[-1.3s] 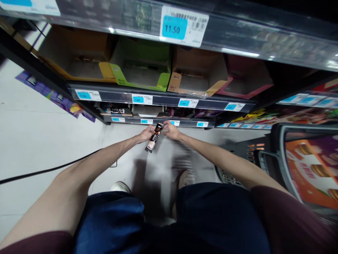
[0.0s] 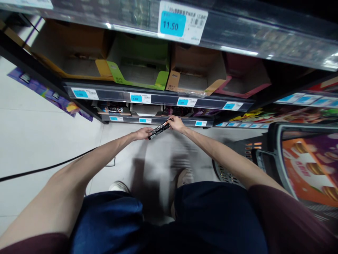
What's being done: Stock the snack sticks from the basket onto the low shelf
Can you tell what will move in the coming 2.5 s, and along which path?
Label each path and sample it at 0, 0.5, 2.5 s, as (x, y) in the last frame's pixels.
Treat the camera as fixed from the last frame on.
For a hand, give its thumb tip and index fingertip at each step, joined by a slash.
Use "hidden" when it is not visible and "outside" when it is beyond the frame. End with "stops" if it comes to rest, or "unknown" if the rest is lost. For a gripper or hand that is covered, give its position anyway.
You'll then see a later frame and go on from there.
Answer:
left hand: (154, 136)/(155, 134) (151, 129)/(152, 127) unknown
right hand: (169, 121)/(167, 122) (169, 126)/(169, 126) (168, 138)/(167, 136)

